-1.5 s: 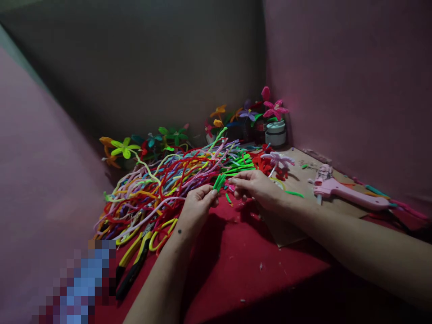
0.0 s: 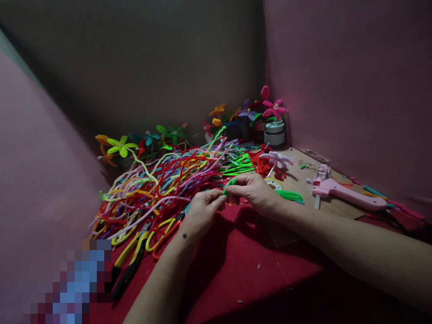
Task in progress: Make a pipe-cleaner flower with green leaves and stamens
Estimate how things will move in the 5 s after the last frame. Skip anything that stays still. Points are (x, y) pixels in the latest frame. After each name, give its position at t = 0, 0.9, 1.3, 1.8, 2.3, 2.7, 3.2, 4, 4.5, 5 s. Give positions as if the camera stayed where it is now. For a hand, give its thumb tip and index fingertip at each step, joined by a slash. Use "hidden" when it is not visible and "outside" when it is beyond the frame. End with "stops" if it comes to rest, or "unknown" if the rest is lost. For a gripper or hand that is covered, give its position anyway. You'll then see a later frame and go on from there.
folded green pipe-cleaner leaf: (226, 188) (223, 187) (224, 187) (224, 187) (222, 188) (224, 194) (225, 199) (239, 208) (229, 188) (227, 187)
left hand: (229, 197)/(232, 204) (224, 195)/(227, 203) (228, 195)/(227, 206) (229, 195)/(227, 205) (227, 197)/(224, 207) (229, 201)/(226, 209) (228, 211)/(232, 218) (230, 206)/(232, 213) (225, 192)/(229, 198) (224, 191)/(228, 200)
right hand: (227, 189)/(229, 197) (227, 190)/(230, 193) (228, 191)/(228, 192) (228, 187)/(229, 193) (227, 195)/(223, 196) (227, 200)/(228, 200) (228, 205)/(233, 206) (230, 203)/(235, 203) (227, 196)/(230, 190) (226, 193)/(227, 195)

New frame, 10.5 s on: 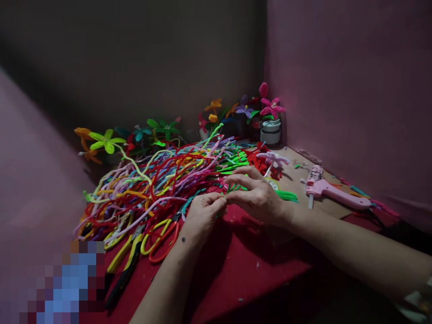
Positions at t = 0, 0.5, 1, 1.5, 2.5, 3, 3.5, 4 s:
folded green pipe-cleaner leaf: (230, 190) (231, 196) (237, 207) (190, 206) (211, 186) (217, 190) (217, 200) (217, 202)
left hand: (228, 200)/(228, 212) (230, 203)/(234, 206) (230, 206)/(231, 209) (226, 204)/(229, 208) (226, 190)/(224, 199) (230, 195)/(228, 193) (205, 182)/(205, 182) (202, 182)/(203, 188)
right hand: (231, 197)/(228, 200) (233, 194)/(233, 198) (238, 204)/(240, 205) (235, 201)/(235, 209) (226, 200)/(231, 208) (226, 205)/(233, 210) (226, 213)/(234, 217) (225, 214)/(233, 218)

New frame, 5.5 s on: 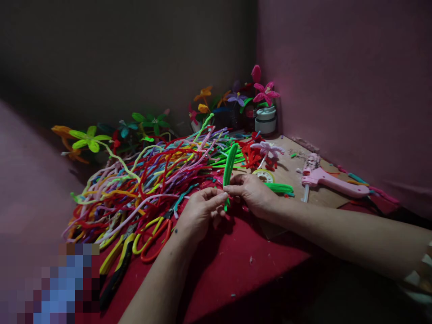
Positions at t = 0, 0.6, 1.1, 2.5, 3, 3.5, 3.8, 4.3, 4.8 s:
folded green pipe-cleaner leaf: (229, 171) (231, 171) (231, 172) (232, 190) (229, 187) (232, 190) (228, 188) (228, 199) (215, 201)
left hand: (228, 193)/(227, 198) (228, 199)/(228, 206) (234, 198)/(234, 203) (238, 208)/(225, 219) (233, 200)/(224, 210) (237, 208)/(226, 216) (235, 200)/(226, 211) (217, 184)/(218, 190) (204, 181)/(199, 192)
right hand: (223, 190)/(230, 190) (224, 192)/(233, 190) (223, 188)/(227, 186) (231, 168)/(235, 174) (234, 163)/(234, 172) (234, 164)/(238, 173) (229, 168)/(233, 179) (221, 195)/(229, 202) (217, 209)/(217, 223)

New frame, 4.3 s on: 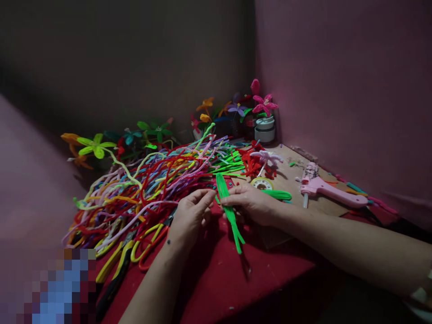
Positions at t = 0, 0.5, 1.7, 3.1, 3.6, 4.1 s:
folded green pipe-cleaner leaf: (228, 207) (216, 208) (207, 191) (254, 184) stops
left hand: (217, 192)/(218, 197) (204, 189)/(199, 199) (215, 192)/(208, 205) (226, 171)/(230, 169) (227, 155)/(232, 154) (227, 161)/(228, 161)
right hand: (221, 202)/(229, 210) (217, 217)/(216, 232) (221, 210)/(218, 218) (218, 253)/(213, 257) (218, 254)/(209, 252) (240, 156)/(234, 163)

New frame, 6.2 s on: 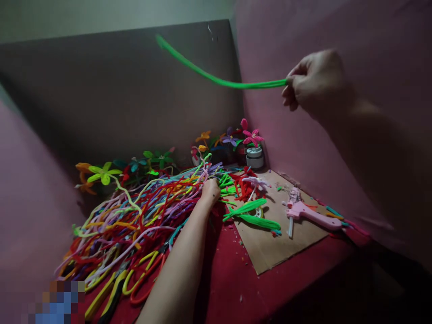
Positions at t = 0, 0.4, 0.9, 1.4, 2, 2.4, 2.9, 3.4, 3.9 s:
bunch of long green pipe cleaners: hidden (159, 198) (173, 212) (203, 210) (204, 212) stops
left hand: (224, 185)/(222, 182) (219, 202)/(221, 194) (174, 206)/(174, 206) (197, 209)/(196, 209) (199, 210)/(199, 212) (200, 210)/(201, 213) (204, 210)/(204, 212) (208, 215)/(206, 212) (205, 215)/(206, 214)

